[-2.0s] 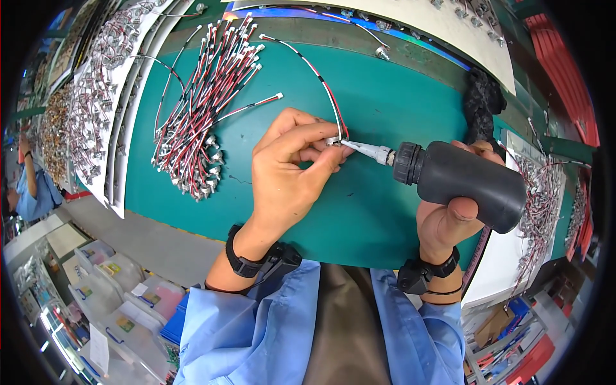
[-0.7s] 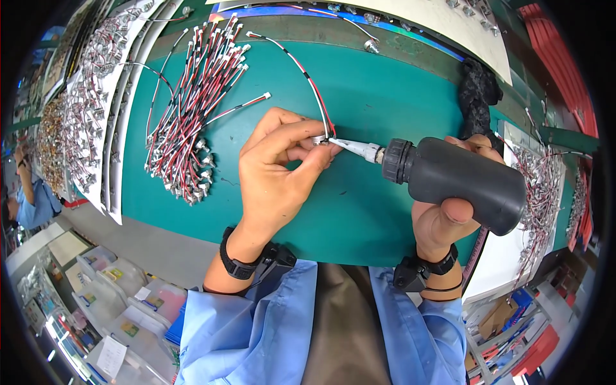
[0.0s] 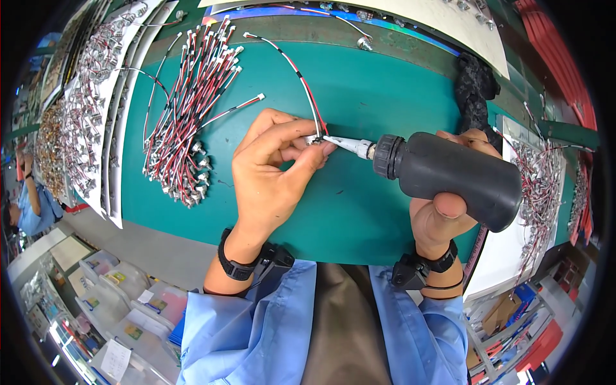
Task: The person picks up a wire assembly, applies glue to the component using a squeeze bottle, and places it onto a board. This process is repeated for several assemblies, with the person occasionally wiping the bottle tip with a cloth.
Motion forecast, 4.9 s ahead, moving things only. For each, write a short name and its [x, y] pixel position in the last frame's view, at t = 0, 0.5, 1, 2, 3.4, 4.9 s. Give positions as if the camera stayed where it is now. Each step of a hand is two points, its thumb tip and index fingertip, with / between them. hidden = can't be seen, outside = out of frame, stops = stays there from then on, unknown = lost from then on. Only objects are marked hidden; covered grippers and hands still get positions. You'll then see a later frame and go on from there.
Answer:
black squeeze glue bottle: [441, 172] [445, 170] [465, 164] [441, 172] [510, 123] [543, 160]
red-white wire assembly: [300, 76] [304, 73] [298, 75] [288, 80] [191, 30] [498, 41]
left hand: [324, 150]/[318, 127] [323, 150]/[318, 129] [322, 148]/[318, 126] [322, 152]/[318, 126] [222, 69]/[210, 35] [473, 62]/[471, 33]
right hand: [441, 218]/[467, 128] [446, 223]/[468, 136] [490, 206]/[500, 126] [445, 228]/[479, 125] [538, 133]/[521, 124] [557, 185]/[551, 169]

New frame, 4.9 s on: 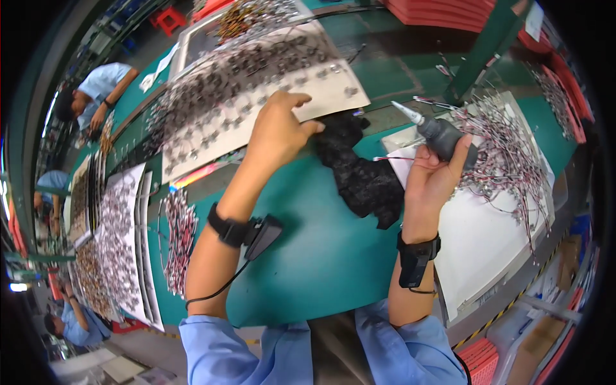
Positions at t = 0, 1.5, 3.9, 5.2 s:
black squeeze glue bottle: [441, 137] [347, 152] [297, 230] [299, 230]
red-white wire assembly: hidden [165, 246] [228, 205] hidden
left hand: [315, 129]/[304, 105] [174, 273]/[174, 271] [251, 245]/[248, 235] unknown
right hand: [473, 142]/[457, 134] [366, 132]/[354, 134] [289, 260]/[322, 186] [296, 260]/[315, 194]

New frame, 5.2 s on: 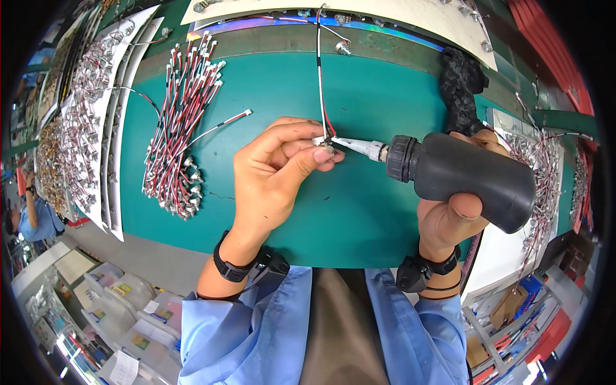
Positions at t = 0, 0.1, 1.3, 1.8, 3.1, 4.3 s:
black squeeze glue bottle: [456, 172] [456, 172] [469, 132] [501, 116] [523, 130] [478, 119]
red-white wire assembly: hidden hidden [320, 76] [338, 52] [473, 18] [473, 18]
right hand: [452, 218]/[485, 137] [452, 218]/[485, 137] [479, 138]/[487, 112] [535, 125]/[517, 114] [548, 146]/[536, 131] [515, 130]/[493, 107]

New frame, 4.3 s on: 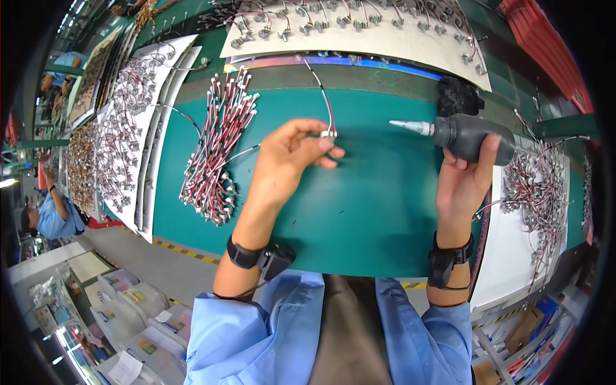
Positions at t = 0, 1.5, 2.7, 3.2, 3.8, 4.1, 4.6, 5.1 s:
black squeeze glue bottle: [466, 137] [439, 177] [442, 177] [469, 144] [530, 156] [532, 159] [517, 141] [448, 126]
red-white wire assembly: [324, 96] hidden [327, 112] [328, 107] [433, 6] [443, 27] hidden hidden
right hand: [499, 142]/[480, 125] [446, 203]/[471, 143] [447, 203]/[470, 145] [477, 144]/[484, 129] [548, 165]/[537, 158] [550, 169]/[539, 162] [539, 145]/[527, 137] [478, 117]/[461, 113]

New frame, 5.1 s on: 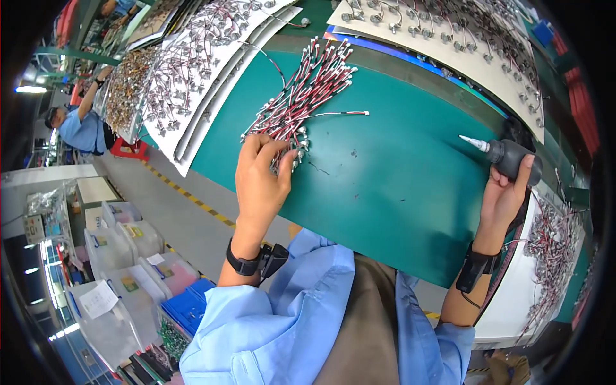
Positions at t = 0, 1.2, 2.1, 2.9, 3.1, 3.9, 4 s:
black squeeze glue bottle: [508, 159] [508, 159] [500, 168] [486, 189] stops
red-white wire assembly: hidden [287, 100] [379, 100] [391, 110] stops
left hand: [291, 154]/[285, 146] [281, 128]/[280, 132] [401, 160]/[404, 147] [405, 166]/[408, 153] stops
right hand: [533, 159]/[520, 153] [529, 157]/[518, 153] [519, 172]/[510, 154] [494, 209]/[510, 168] stops

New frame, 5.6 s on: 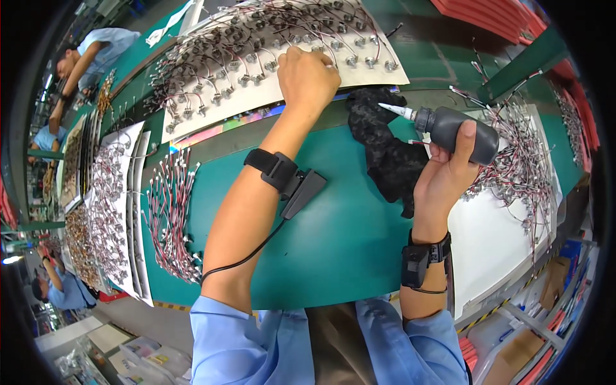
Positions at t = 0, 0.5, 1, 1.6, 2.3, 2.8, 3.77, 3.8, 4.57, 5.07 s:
black squeeze glue bottle: [452, 132] [447, 128] [374, 142] [378, 137] [368, 166] [333, 206] [324, 212] stops
red-white wire assembly: hidden hidden hidden [184, 214] [229, 176] [239, 178] stops
left hand: [331, 71]/[325, 64] [245, 205]/[237, 192] [189, 271]/[184, 271] [201, 245]/[195, 249] [250, 218]/[246, 205] [262, 220]/[256, 209] stops
right hand: [474, 128]/[464, 126] [471, 122]/[456, 124] [395, 127]/[383, 135] [399, 123]/[388, 137] [391, 160]/[380, 138] [336, 228]/[355, 161] [323, 236]/[348, 167] stops

